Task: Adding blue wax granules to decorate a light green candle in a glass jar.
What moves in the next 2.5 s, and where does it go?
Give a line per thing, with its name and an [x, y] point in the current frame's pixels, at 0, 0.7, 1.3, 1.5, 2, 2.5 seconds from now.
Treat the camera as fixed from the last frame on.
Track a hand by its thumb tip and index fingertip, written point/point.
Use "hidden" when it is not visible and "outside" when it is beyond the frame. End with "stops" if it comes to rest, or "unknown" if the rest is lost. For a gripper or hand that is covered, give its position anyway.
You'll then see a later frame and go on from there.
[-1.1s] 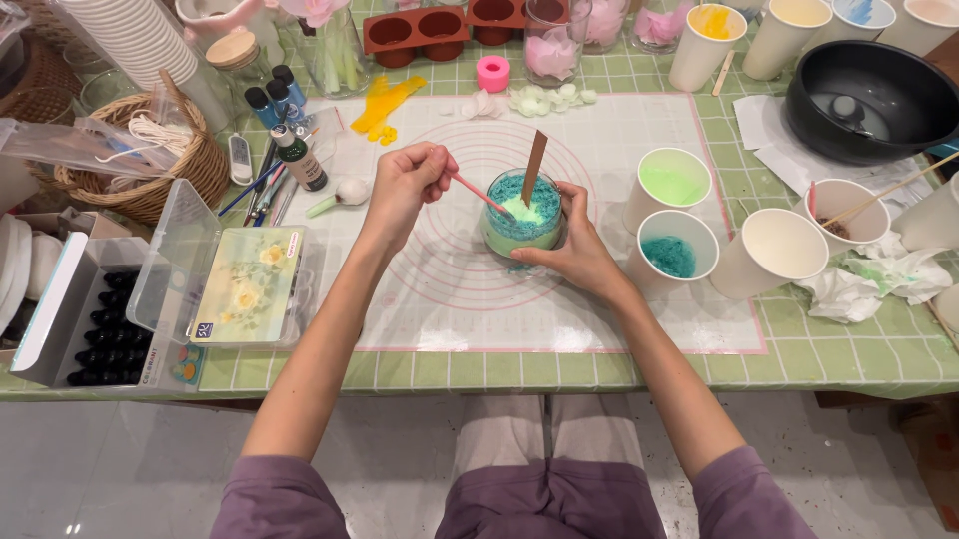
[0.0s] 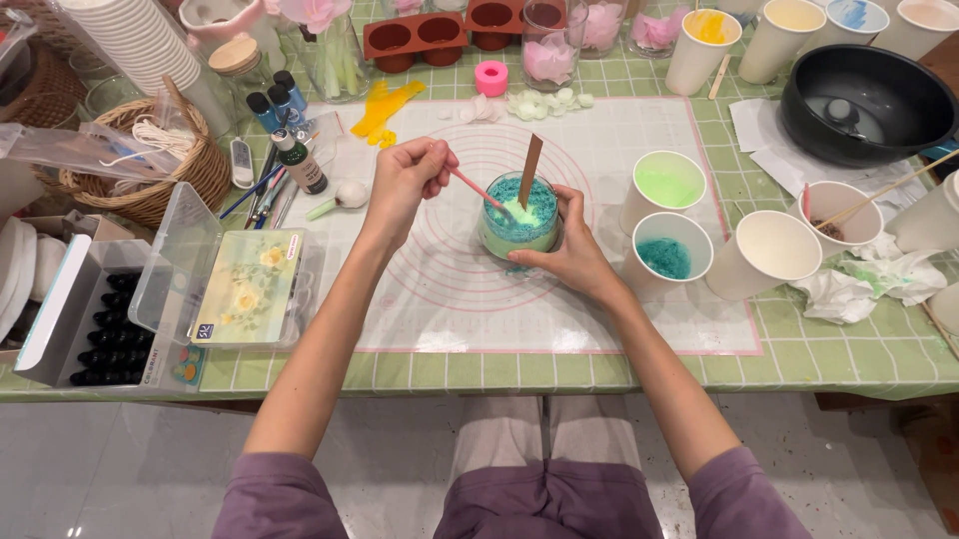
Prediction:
small pink spoon: [477, 189] [492, 204] [584, 232] [651, 270] [645, 304] [642, 327]
white paper cup of blue wax granules: [667, 255] [667, 255] [667, 255] [667, 255] [667, 279] [655, 296]
left hand: [443, 143]/[454, 166] [452, 171]/[466, 189] [528, 207]/[544, 211] [645, 243]/[652, 243] [674, 300]/[676, 292] [635, 329]/[636, 324]
right hand: [509, 258]/[552, 185] [498, 253]/[556, 191] [612, 325]/[649, 299] [636, 315]/[706, 276] [645, 316]/[694, 273] [640, 328]/[700, 289]

